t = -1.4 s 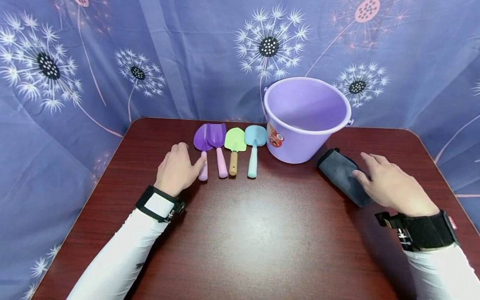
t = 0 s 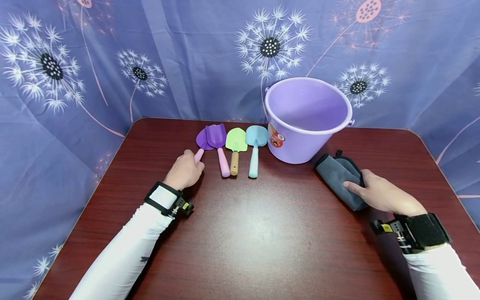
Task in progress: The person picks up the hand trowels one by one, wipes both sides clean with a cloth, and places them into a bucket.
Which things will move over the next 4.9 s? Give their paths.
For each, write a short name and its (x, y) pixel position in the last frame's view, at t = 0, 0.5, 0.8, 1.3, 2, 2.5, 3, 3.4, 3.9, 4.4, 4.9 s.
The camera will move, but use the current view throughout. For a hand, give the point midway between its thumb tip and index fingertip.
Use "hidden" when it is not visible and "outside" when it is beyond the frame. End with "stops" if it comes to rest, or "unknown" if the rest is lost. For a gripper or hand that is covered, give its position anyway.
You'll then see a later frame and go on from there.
purple pointed trowel with pink handle: (203, 147) (197, 145) (191, 143) (187, 135) (208, 125) (240, 134) (249, 152) (251, 146) (247, 142) (248, 144) (249, 147)
folded dark gray cloth: (341, 180) (341, 178) (342, 176) (344, 178) (324, 167) (302, 144) (287, 144) (298, 135) (307, 127) (296, 134) (287, 142)
left hand: (198, 161) (193, 159) (188, 157) (183, 151) (196, 143) (228, 153) (240, 167) (238, 164) stops
right hand: (355, 179) (355, 179) (356, 176) (357, 180) (342, 173) (323, 146) (312, 141) (325, 134) (338, 128) (323, 135) (311, 141)

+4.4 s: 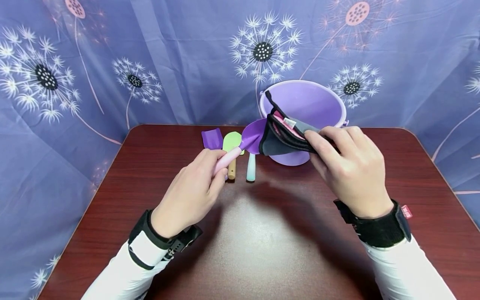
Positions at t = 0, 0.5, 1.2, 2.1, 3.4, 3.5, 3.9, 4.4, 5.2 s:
purple pointed trowel with pink handle: (242, 148) (243, 151) (240, 147) (239, 147) (247, 159) (247, 160) (244, 158) (243, 151) (240, 150)
folded dark gray cloth: (287, 137) (279, 146) (271, 158) (293, 139) (280, 151) (278, 151) (273, 155) (275, 153) (294, 140)
left hand: (230, 166) (231, 167) (228, 165) (227, 166) (237, 172) (236, 173) (237, 171) (231, 170) (227, 169)
right hand: (315, 137) (304, 143) (292, 156) (318, 136) (301, 146) (300, 148) (299, 151) (299, 150) (317, 138)

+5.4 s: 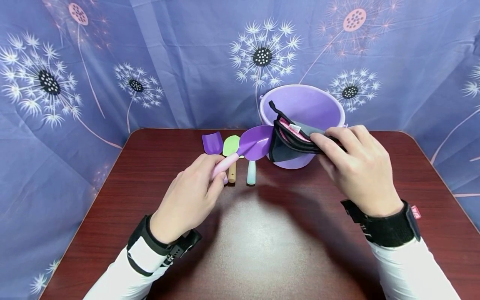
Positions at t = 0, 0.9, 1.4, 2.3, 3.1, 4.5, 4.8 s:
purple pointed trowel with pink handle: (240, 153) (247, 163) (248, 168) (244, 157) (243, 156) (234, 148) (239, 147)
folded dark gray cloth: (295, 142) (284, 152) (275, 159) (279, 153) (297, 141) (275, 159) (274, 162)
right hand: (319, 139) (304, 148) (297, 154) (299, 151) (318, 139) (300, 154) (300, 155)

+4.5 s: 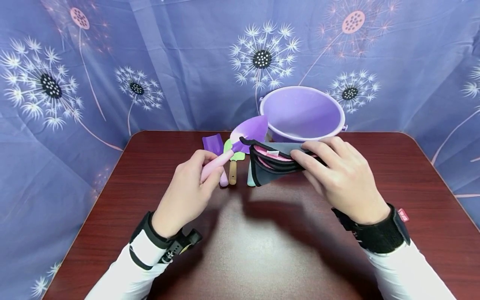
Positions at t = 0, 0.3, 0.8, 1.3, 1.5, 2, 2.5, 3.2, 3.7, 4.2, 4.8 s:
purple pointed trowel with pink handle: (234, 150) (239, 149) (247, 162) stops
folded dark gray cloth: (275, 161) (274, 164) (278, 162) (291, 145) (294, 139) (306, 128) (303, 132) (286, 146) (278, 156) (286, 156) (299, 143)
left hand: (222, 167) (227, 166) (230, 178) (231, 177) (231, 176) (231, 173) (227, 174) (232, 177) (234, 175) (231, 177) (229, 174)
right hand: (299, 155) (300, 157) (307, 152) (318, 140) (322, 138) (332, 132) (328, 135) (313, 145) (306, 151) (314, 146) (325, 135)

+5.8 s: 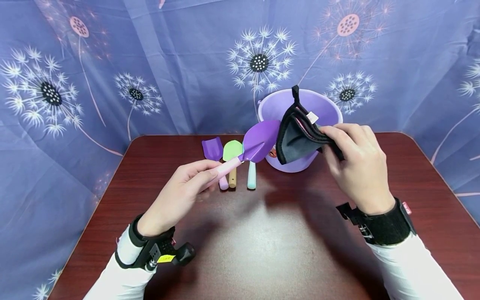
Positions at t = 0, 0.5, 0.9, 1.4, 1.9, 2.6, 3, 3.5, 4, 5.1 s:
folded dark gray cloth: (301, 135) (291, 146) (279, 159) (275, 167) (279, 163) (296, 145) (299, 142) (302, 137) (293, 145) (276, 167)
right hand: (327, 134) (314, 142) (303, 151) (298, 156) (307, 151) (320, 139) (323, 136) (326, 135) (317, 142) (302, 155)

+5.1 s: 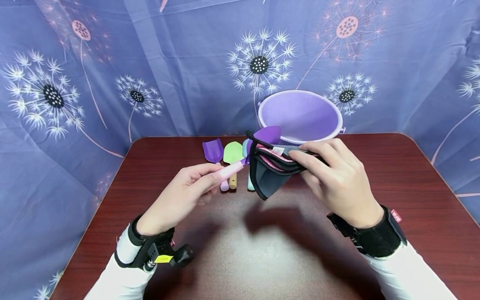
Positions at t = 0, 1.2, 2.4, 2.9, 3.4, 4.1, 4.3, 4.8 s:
purple pointed trowel with pink handle: (245, 162) (244, 163) (244, 163) (244, 163) (241, 156) (247, 124) (254, 116) (272, 115)
folded dark gray cloth: (276, 167) (304, 142) (287, 153) (277, 162) (276, 170) (284, 187) (284, 191) (283, 198)
left hand: (228, 178) (223, 178) (228, 179) (230, 178) (229, 173) (231, 136) (239, 124) (260, 113)
right hand: (302, 156) (331, 136) (313, 148) (301, 156) (298, 166) (301, 183) (301, 186) (300, 193)

